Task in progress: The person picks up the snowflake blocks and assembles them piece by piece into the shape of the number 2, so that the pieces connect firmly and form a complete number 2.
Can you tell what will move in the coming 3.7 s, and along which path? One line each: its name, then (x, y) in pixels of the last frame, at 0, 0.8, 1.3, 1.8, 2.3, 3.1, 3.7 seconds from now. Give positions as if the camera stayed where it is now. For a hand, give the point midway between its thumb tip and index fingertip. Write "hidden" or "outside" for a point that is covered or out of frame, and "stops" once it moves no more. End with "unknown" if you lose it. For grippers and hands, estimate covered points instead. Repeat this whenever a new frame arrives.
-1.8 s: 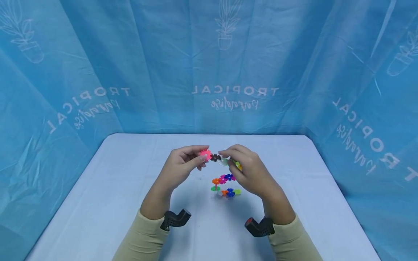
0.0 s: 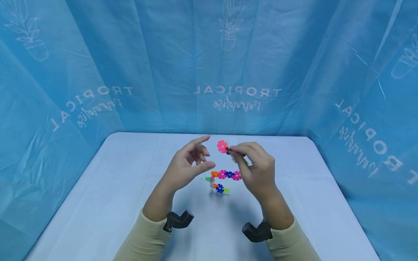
multicolored snowflake block chain: (230, 175) (229, 166) (210, 169) (211, 170) (212, 173) stops
pink snowflake block: (223, 146) (249, 134) (241, 164) (237, 181) (237, 188) stops
left hand: (209, 151) (199, 158) (194, 148) (203, 148) (208, 150) (205, 150) (183, 156)
right hand: (226, 151) (250, 139) (232, 164) (231, 183) (232, 188) stops

